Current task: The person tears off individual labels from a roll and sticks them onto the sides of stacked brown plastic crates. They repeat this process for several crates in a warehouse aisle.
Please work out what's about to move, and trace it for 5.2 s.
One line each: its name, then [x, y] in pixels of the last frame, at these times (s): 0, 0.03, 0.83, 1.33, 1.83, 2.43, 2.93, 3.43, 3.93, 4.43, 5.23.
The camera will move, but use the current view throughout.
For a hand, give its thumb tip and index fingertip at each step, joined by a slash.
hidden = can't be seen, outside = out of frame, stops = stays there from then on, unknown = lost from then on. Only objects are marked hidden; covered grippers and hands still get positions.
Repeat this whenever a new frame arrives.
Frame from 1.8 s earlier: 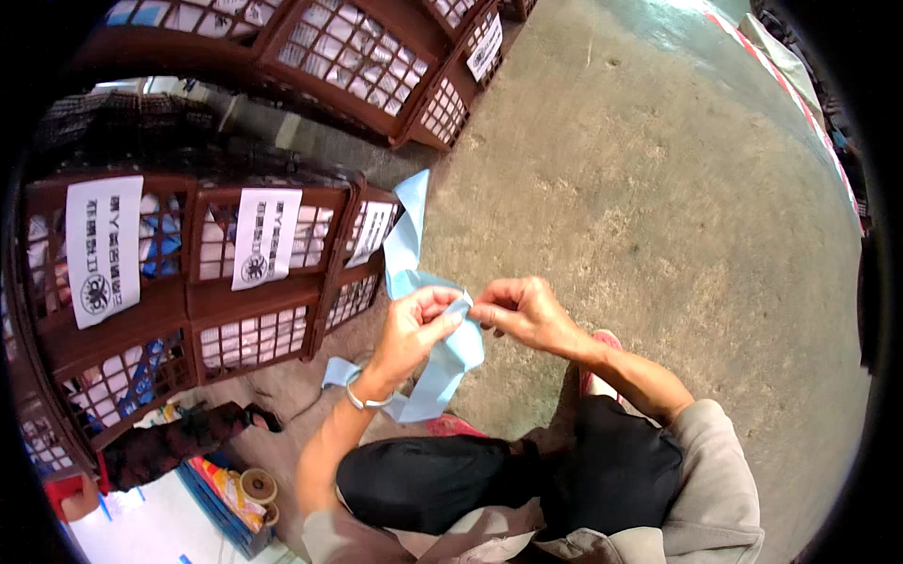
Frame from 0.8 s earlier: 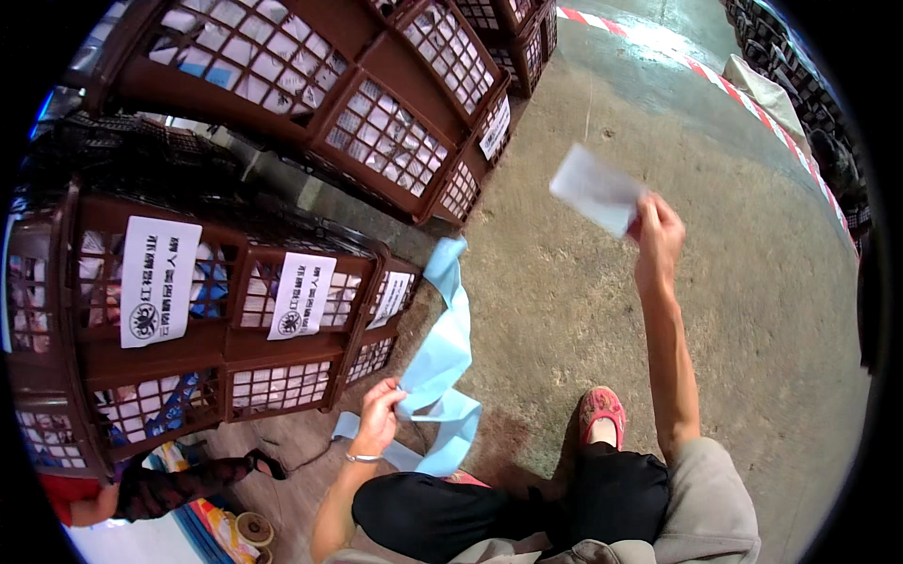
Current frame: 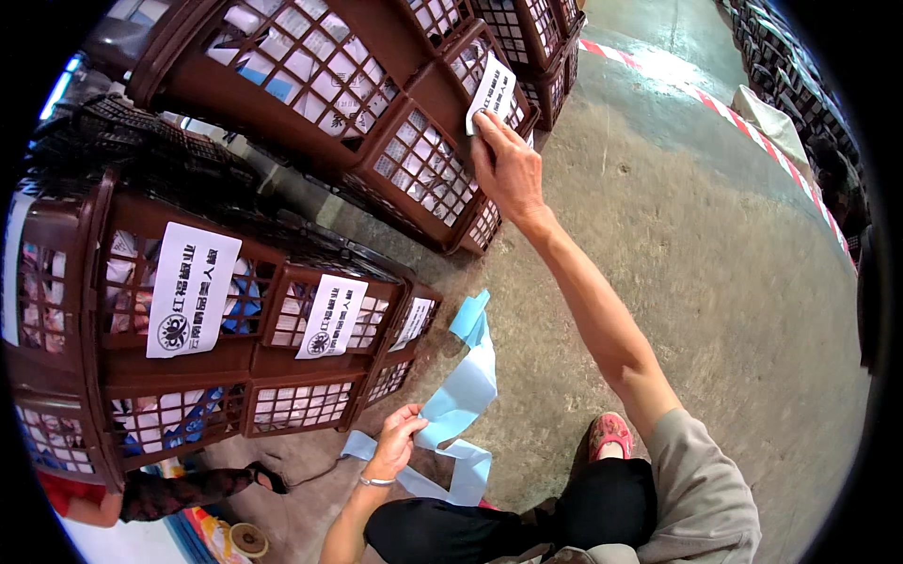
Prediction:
long light blue backing strip: [451, 406] [453, 406] [476, 401] [483, 414] [445, 547] [515, 468] [522, 410] stops
left hand: [426, 420]/[426, 410] [425, 420]/[426, 409] [444, 405]/[447, 394] [403, 422]/[413, 399] outside [461, 560]/[398, 530] unknown
right hand: [479, 139]/[482, 114] [482, 136]/[484, 116] [507, 118]/[496, 123] [525, 361]/[498, 341] unknown

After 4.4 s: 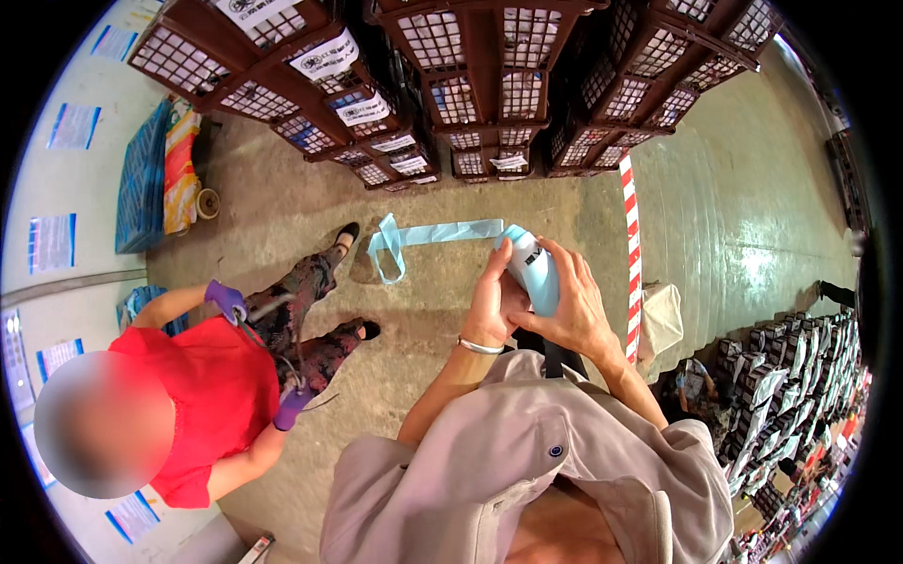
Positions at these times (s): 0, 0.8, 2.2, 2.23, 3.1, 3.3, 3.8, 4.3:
light blue roll of labels: [532, 268] [586, 362] [601, 403] [605, 409] [582, 403] [562, 391] [545, 386] [539, 302]
white printed label: [533, 257] [590, 375] [627, 408] [630, 411] [593, 407] [585, 395] [594, 371] [573, 280]
left hand: [499, 241]/[526, 239] [582, 349]/[596, 333] [624, 426]/[613, 378] [626, 433]/[620, 382] [569, 420]/[592, 381] [563, 413]/[578, 365] [531, 384]/[562, 357] [561, 305]/[556, 277]
right hand: [525, 310]/[550, 242] [669, 356]/[657, 352] [603, 417]/[614, 381] [604, 416]/[618, 382] [624, 388]/[620, 385] [633, 384]/[630, 366] [649, 364]/[636, 338] [655, 286]/[653, 265]

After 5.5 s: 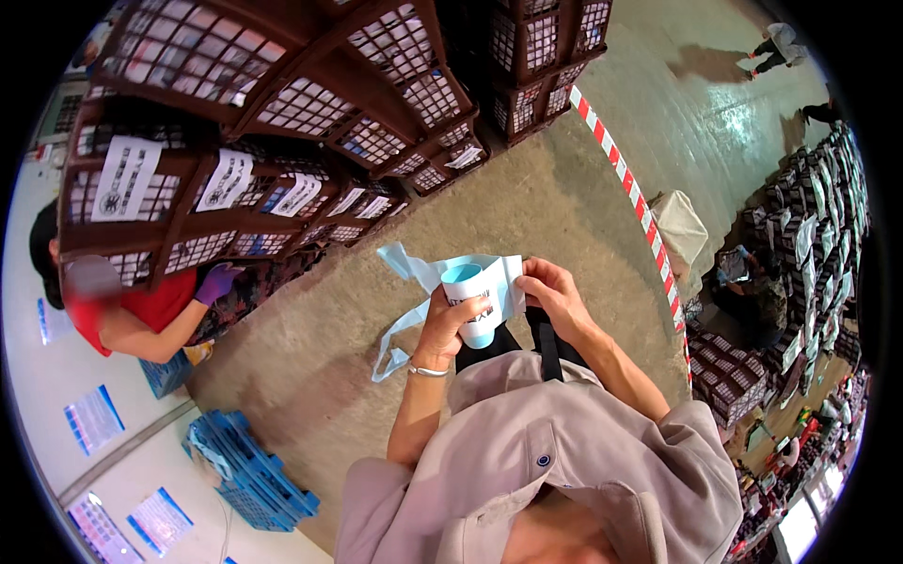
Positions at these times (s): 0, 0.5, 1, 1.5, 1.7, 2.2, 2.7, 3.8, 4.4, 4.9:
light blue roll of labels: [470, 303] [380, 289] [362, 313] [359, 304] [368, 291] [410, 250] [422, 280] [416, 282] [451, 283] [444, 245]
white printed label: [512, 282] [522, 250] [510, 167] [457, 133] stops
white printed label: hidden hidden hidden hidden [378, 280] [413, 230] [432, 268] [424, 265] [470, 261] [455, 207]
left hand: [484, 300]/[483, 273] [373, 277]/[381, 270] [355, 303]/[360, 297] [352, 295]/[357, 290] [361, 283]/[366, 275] [391, 231]/[422, 235] [397, 245]/[452, 243] [422, 269]/[431, 261] [464, 286]/[465, 255] [463, 253]/[459, 219]
right hand: [520, 276]/[515, 282] [549, 262]/[542, 252] [510, 177]/[514, 172] [440, 157]/[447, 146] [483, 129]/[473, 127] [435, 238]/[428, 231] [511, 262]/[506, 264] [441, 285]/[445, 272] [482, 283]/[483, 271] [472, 237]/[477, 237]

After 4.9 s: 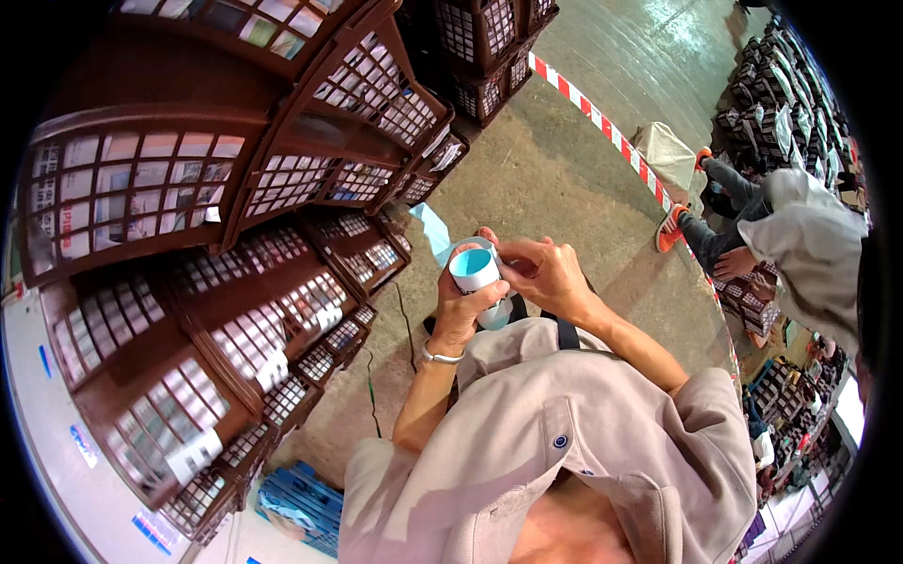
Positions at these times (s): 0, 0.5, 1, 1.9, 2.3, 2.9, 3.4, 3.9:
light blue roll of labels: [480, 282] [511, 266] [537, 261] [492, 270] [362, 297] [342, 314] [352, 298] [379, 274]
white printed label: [491, 254] [535, 236] [564, 244] [523, 239] [514, 206] [427, 111] [414, 125] [414, 116]
white printed label: hidden hidden hidden hidden hidden hidden [357, 298] [387, 270]
left hand: [502, 287]/[484, 249] [530, 269]/[512, 235] [562, 260]/[539, 234] [494, 260]/[486, 240] [354, 280]/[358, 274] [336, 295]/[342, 289] [344, 282]/[350, 273] [363, 255]/[383, 240]
right hand: [506, 267]/[509, 264] [543, 245]/[540, 240] [563, 242]/[558, 235] [529, 234]/[525, 238] [544, 216]/[539, 213] [418, 151]/[423, 129] [447, 94]/[434, 92] [421, 238]/[410, 245]

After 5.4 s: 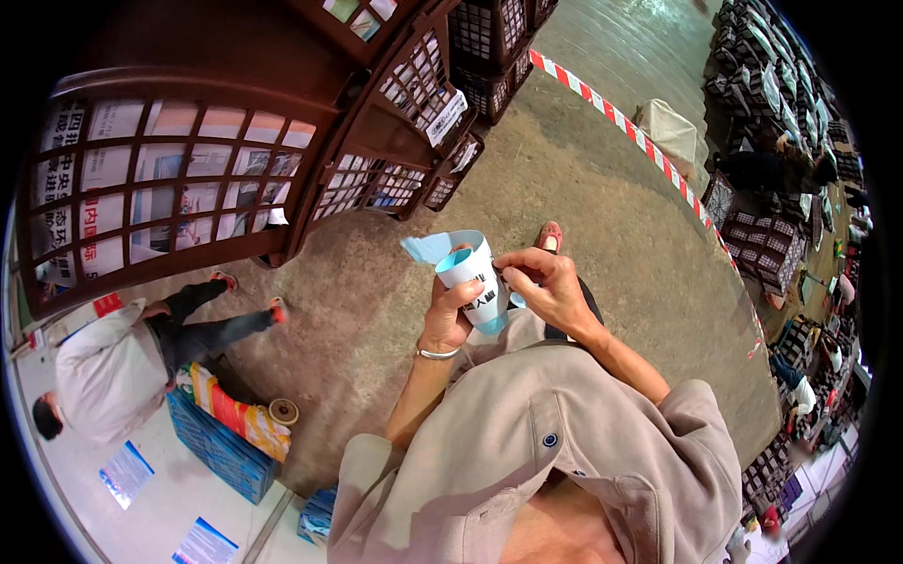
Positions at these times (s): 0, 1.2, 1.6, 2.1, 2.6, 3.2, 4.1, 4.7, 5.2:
light blue roll of labels: [471, 288] [482, 278] [463, 284] [377, 320] [372, 329] [394, 299] [466, 313] [455, 294] [465, 300]
white printed label: [484, 268] [500, 263] [512, 259] [549, 157] [424, 72] [412, 82] stops
white printed label: hidden hidden hidden hidden hidden [398, 296] [519, 295] [505, 268] [482, 277]
left hand: [477, 284]/[474, 248] [499, 285]/[490, 247] [463, 270]/[463, 252] [367, 301]/[372, 294] [359, 310]/[363, 304] [380, 283]/[388, 271] [453, 301]/[473, 260] [469, 284]/[460, 257] [470, 295]/[469, 260]
right hand: [506, 276]/[504, 265] [516, 271]/[512, 264] [527, 252]/[523, 250] [571, 167]/[566, 158] [401, 136]/[401, 94] [468, 115]/[449, 117] [588, 257]/[597, 266] [576, 227]/[577, 218] [497, 284]/[489, 273]

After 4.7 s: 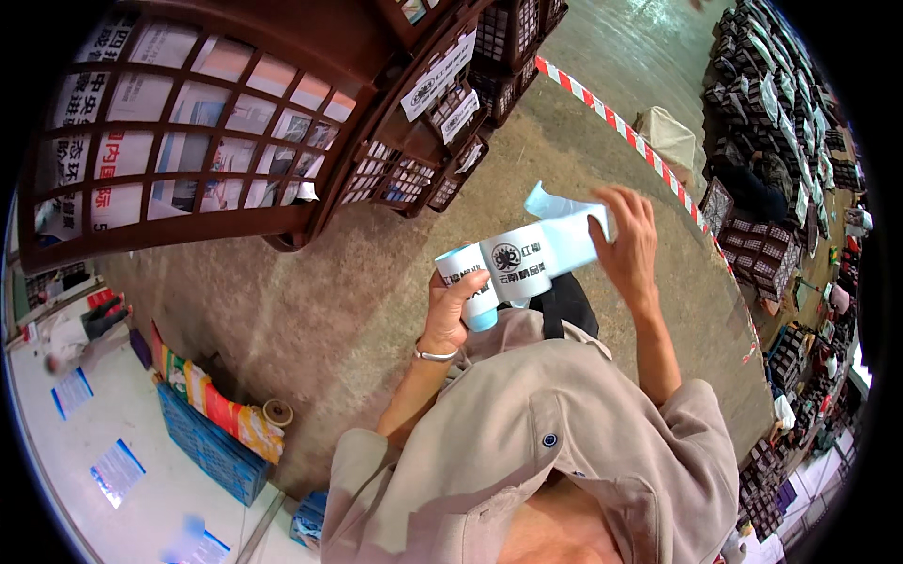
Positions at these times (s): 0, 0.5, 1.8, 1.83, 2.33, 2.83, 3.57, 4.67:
light blue roll of labels: [468, 286] [480, 292] [478, 292] [477, 292] [406, 306] [403, 303] [416, 301] [595, 243]
white printed label: [518, 262] [496, 270] [498, 267] [499, 267] [542, 234] outside outside outside
left hand: [483, 277]/[473, 250] [486, 286]/[485, 252] [486, 281]/[485, 256] [485, 279]/[484, 255] [396, 287]/[399, 279] [393, 287]/[396, 278] [401, 284]/[408, 273] [593, 223]/[600, 203]
right hand: [589, 224]/[591, 215] [513, 277]/[503, 266] [515, 268]/[508, 266] [516, 266]/[509, 264] [584, 230]/[578, 228] outside outside [677, 187]/[673, 184]

